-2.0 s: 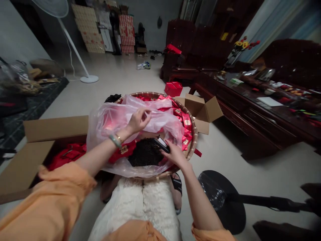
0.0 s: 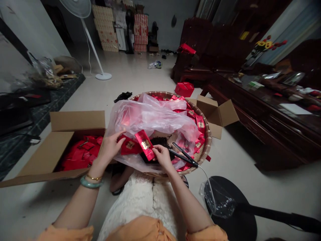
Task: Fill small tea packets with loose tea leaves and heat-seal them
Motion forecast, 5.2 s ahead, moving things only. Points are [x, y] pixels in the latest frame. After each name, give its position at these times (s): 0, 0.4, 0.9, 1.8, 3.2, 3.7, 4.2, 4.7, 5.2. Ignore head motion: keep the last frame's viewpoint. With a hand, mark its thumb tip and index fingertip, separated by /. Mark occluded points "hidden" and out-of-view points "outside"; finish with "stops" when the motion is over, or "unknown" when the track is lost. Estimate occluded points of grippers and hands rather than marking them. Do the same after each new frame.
red tea packet with gold label: [145, 145] [147, 145] [155, 156] [156, 151] [155, 151] [155, 153] [149, 149] [146, 147] [147, 147]
left hand: [124, 138]/[125, 131] [145, 146]/[146, 145] [153, 152]/[155, 148] [152, 147]/[157, 147] [153, 143]/[154, 142] [153, 158]/[157, 146] [150, 153]/[152, 142] [149, 152]/[148, 141] [150, 151]/[148, 140]
right hand: [152, 148]/[151, 148] [153, 151]/[152, 147] [163, 147]/[158, 139] [165, 152]/[162, 151] [164, 145]/[157, 154] [160, 142]/[150, 149] [169, 159]/[167, 151] [160, 161]/[157, 154] [162, 161]/[158, 156]

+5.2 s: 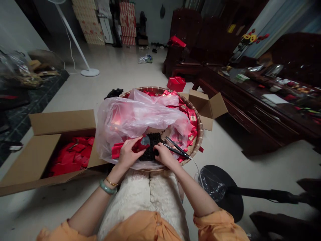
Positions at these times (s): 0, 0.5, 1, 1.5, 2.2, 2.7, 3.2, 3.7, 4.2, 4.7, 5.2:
red tea packet with gold label: [140, 144] [146, 143] [146, 142] [146, 143] [147, 143] [147, 143] [146, 144] [147, 145] [144, 146] [146, 147] [148, 151]
handful of dark tea leaves: hidden [164, 136] [156, 136] [154, 137] [153, 138] [152, 141] hidden hidden hidden hidden hidden
left hand: [144, 148]/[141, 137] [147, 148]/[146, 136] [150, 146]/[148, 135] [150, 146]/[147, 135] [150, 147]/[148, 135] [150, 147]/[149, 134] [151, 148]/[148, 134] [152, 147]/[149, 134] [147, 148]/[144, 136] [149, 150]/[147, 139] [148, 147]/[149, 147]
right hand: [157, 156]/[153, 152] [162, 140]/[159, 136] [156, 141]/[149, 131] [160, 136]/[150, 127] [160, 138]/[148, 129] [155, 141]/[149, 137] [153, 147]/[150, 144] [149, 148]/[149, 146] [157, 157]/[152, 146] [158, 156]/[155, 152] [159, 142]/[159, 139]

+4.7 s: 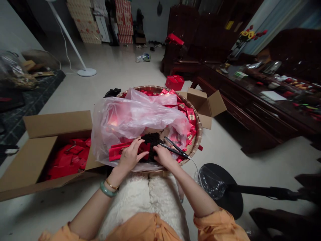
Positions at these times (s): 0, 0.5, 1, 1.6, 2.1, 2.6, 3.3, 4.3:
black handheld heat sealer: [176, 150] [176, 150] [176, 150] [176, 150] hidden hidden [168, 144] [160, 144]
red tea packet with gold label: [143, 148] [146, 153] [146, 154] [147, 156] [149, 146] [148, 148] [145, 152] [147, 157]
left hand: [147, 151]/[144, 140] [145, 148]/[147, 148] [145, 150]/[147, 150] [146, 151]/[148, 151] [151, 153]/[151, 146] [153, 155]/[152, 148] [152, 152]/[150, 149] [155, 155]/[153, 152]
right hand: [157, 156]/[154, 153] [156, 143]/[156, 140] [149, 148]/[143, 138] [149, 153]/[146, 145] [155, 144]/[154, 137] [161, 139]/[158, 134] [171, 151]/[171, 142] [161, 147]/[156, 141]

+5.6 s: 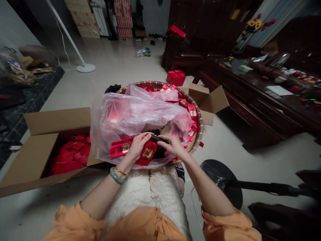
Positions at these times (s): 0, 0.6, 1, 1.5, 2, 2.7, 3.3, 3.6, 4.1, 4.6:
black handheld heat sealer: [161, 140] [160, 140] [162, 139] [172, 144] [180, 149] stops
red tea packet with gold label: [147, 153] [147, 153] [149, 153] [146, 148] [153, 142] hidden hidden hidden hidden hidden
red tea packet with gold label: [123, 149] [123, 149] [123, 149] [123, 149] [123, 149] [130, 144] [142, 133] [143, 140] [147, 147] [148, 148]
left hand: [152, 135]/[153, 134] [156, 142]/[155, 133] [158, 143]/[155, 134] [151, 133]/[151, 133] [146, 131]/[150, 132] [127, 147]/[129, 142] [134, 133]/[131, 127] [141, 138]/[142, 133] [146, 141]/[146, 135] [146, 142]/[148, 137]
right hand: [158, 143]/[154, 137] [159, 143]/[156, 139] [162, 144]/[160, 138] [171, 148]/[173, 141] [166, 130]/[166, 133] [148, 142]/[147, 139] [150, 140]/[152, 140] [149, 144]/[150, 135] [155, 139]/[150, 129] [155, 137]/[152, 134]

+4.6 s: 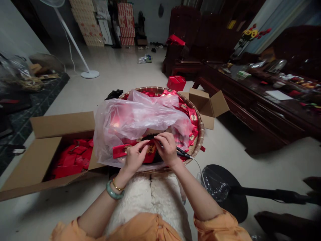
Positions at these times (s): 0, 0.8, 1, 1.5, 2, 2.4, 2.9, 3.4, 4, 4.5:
red tea packet with gold label: [150, 151] [150, 162] [148, 164] [148, 164] [147, 159] [146, 151] [147, 142] [148, 142] [150, 145] [150, 141]
left hand: [147, 146]/[150, 141] [150, 143]/[151, 147] [150, 147]/[151, 151] [150, 147]/[151, 151] [149, 147]/[150, 150] [146, 142]/[147, 145] [146, 139]/[147, 142] [146, 138]/[147, 142] [149, 139]/[150, 143] [139, 135]/[138, 129]
right hand: [157, 141]/[154, 138] [157, 144]/[151, 139] [158, 146]/[151, 139] [158, 147]/[151, 141] [156, 148]/[150, 139] [153, 149]/[150, 145] [156, 143]/[150, 137] [152, 147]/[149, 146] [151, 148]/[150, 149] [160, 140]/[157, 145]

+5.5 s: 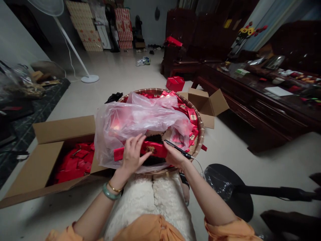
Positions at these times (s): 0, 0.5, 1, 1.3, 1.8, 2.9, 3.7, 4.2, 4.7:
red tea packet with gold label: [152, 149] [152, 152] [152, 153] [144, 151] [143, 152] [142, 148] [148, 151] stops
handful of dark tea leaves: hidden hidden hidden hidden hidden [159, 148] [160, 140] [157, 141] [155, 143]
left hand: [149, 149]/[147, 137] [148, 157]/[152, 145] [148, 158]/[151, 146] [144, 154]/[145, 144] [144, 155]/[144, 145] [146, 153]/[142, 142] [149, 154]/[150, 143] stops
right hand: [163, 141]/[152, 150] [156, 142]/[145, 151] [155, 143]/[144, 150] [165, 146]/[162, 154] [155, 165]/[155, 143] [158, 153]/[158, 145] [164, 133]/[159, 134] [158, 135]/[155, 137] [158, 148]/[151, 139]

